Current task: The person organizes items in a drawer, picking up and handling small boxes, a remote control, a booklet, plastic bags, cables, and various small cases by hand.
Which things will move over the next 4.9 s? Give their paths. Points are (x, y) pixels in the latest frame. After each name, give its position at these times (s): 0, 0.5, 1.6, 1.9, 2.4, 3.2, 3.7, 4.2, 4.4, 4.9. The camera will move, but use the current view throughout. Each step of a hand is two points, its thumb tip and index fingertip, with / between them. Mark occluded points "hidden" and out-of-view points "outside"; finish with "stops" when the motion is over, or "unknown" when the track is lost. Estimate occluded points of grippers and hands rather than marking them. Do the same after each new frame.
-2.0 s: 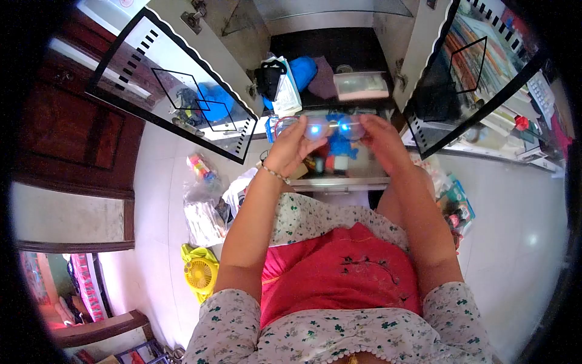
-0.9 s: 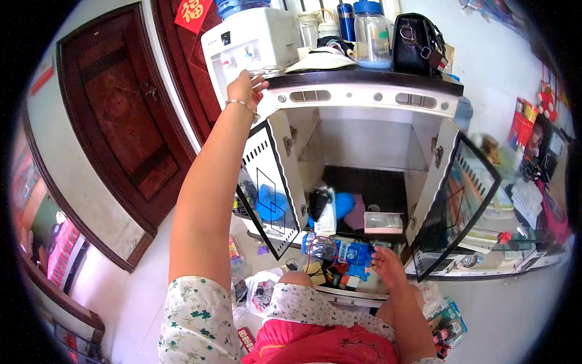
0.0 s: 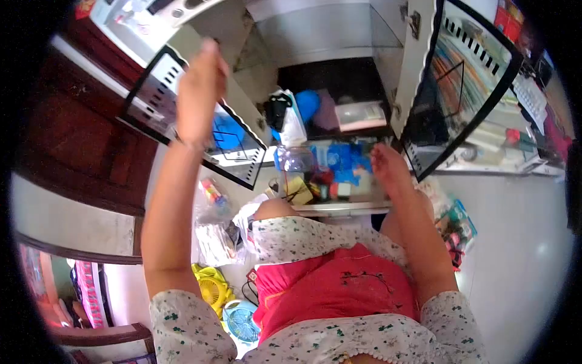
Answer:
bundle of red and black cables: (311, 177) (311, 177) (318, 155) (312, 124) (305, 106) (275, 61) (203, 66) (127, 123) (159, 111) (235, 136)
left hand: (211, 45)/(226, 74) (296, 169)/(291, 149) (293, 166)/(288, 167) (290, 131)/(288, 135) (280, 43)/(286, 58) unknown
right hand: (381, 146)/(378, 148) (395, 152)/(390, 147) (390, 148)/(384, 147) (387, 148)/(381, 148) (386, 149)/(380, 148) (374, 151)/(372, 148) (327, 204)/(318, 200) (332, 203)/(330, 206) (336, 148)/(328, 151) (336, 37)/(315, 34)

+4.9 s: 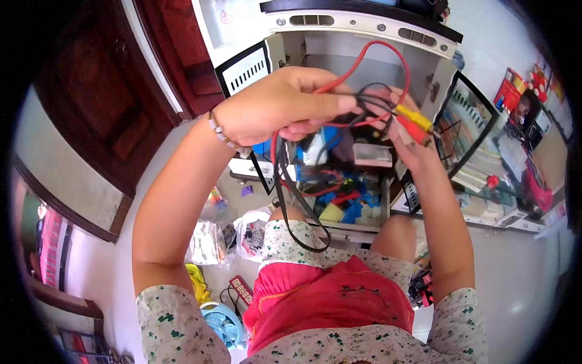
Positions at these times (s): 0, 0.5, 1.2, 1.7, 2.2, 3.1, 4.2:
bundle of red and black cables: (336, 132) (314, 140) (177, 208) (204, 196) (238, 204) stops
black remote control: hidden hidden hidden hidden (351, 190) (349, 163) (311, 135)
left hand: (345, 99)/(346, 107) (288, 107)/(291, 114) (181, 190)/(179, 181) (191, 187)/(195, 182) (223, 207)/(224, 203) (272, 219)/(275, 212) (293, 209)/(290, 202)
right hand: (402, 96)/(387, 89) (308, 110)/(289, 110) (336, 178)/(332, 180) (367, 191)/(364, 191) (347, 192)/(350, 189) (354, 163)/(357, 164) (334, 221)/(332, 217)

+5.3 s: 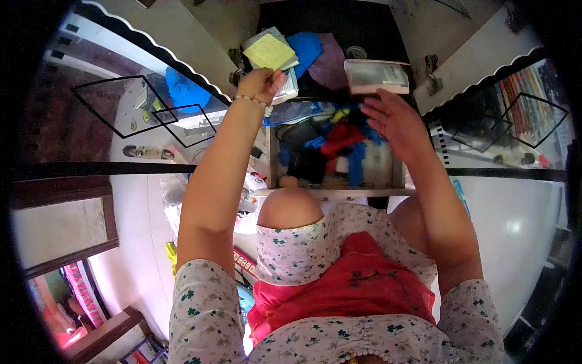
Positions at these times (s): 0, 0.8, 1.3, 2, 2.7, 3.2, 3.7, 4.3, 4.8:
red cloth pouch: (342, 138) (335, 130) (326, 115) (327, 104) (343, 121) (330, 113) (214, 212) (227, 207) (247, 199)
left hand: (270, 68)/(274, 69) (319, 147)/(323, 137) (293, 105)/(294, 87) (311, 118)/(311, 100) (305, 114)/(305, 104) (275, 108)/(286, 95) (188, 211)/(194, 201) (215, 209)/(217, 204) (251, 223)/(240, 213)
right hand: (388, 96)/(378, 93) (390, 95)/(382, 93) (361, 120)/(340, 109) (369, 101)/(357, 95) (387, 109)/(362, 95) (381, 94)/(363, 85) (373, 104)/(362, 98) (380, 105)/(372, 101) (382, 104)/(374, 101)

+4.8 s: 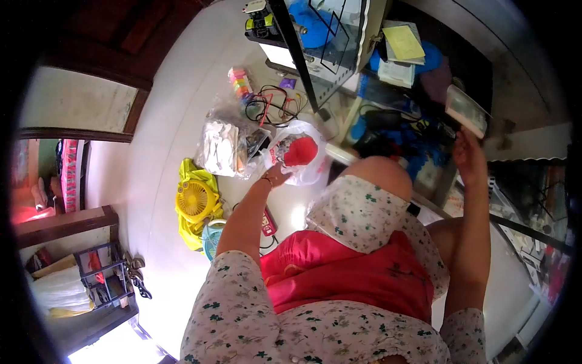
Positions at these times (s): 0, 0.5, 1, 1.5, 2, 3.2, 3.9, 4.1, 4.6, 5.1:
red and black toy: hidden hidden (425, 133) (492, 222) (464, 290) hidden hidden hidden hidden hidden
black flat case: (375, 144) (375, 144) (375, 144) hidden hidden (383, 150) (468, 93) (440, 51) (447, 59) (447, 59)
dark leather wallet: hidden hidden hidden hidden hidden hidden (425, 159) (425, 159) (401, 155) (439, 143)
left hand: (292, 175)/(283, 162) (292, 189)/(290, 185) (305, 157)/(308, 150) (456, 181)/(468, 161) (443, 188)/(450, 171) (369, 144)/(368, 135) (423, 75)/(423, 77) (406, 43)/(413, 51) (385, 147)/(387, 143) (396, 143)/(409, 141)
right hand: (469, 133)/(462, 127) (423, 151)/(427, 141) (442, 134)/(441, 132) (511, 241)/(510, 233) (463, 300)/(461, 294) (491, 171)/(488, 163) (474, 162)/(468, 157) (476, 163)/(469, 158) (480, 161)/(474, 157) (473, 156)/(463, 155)

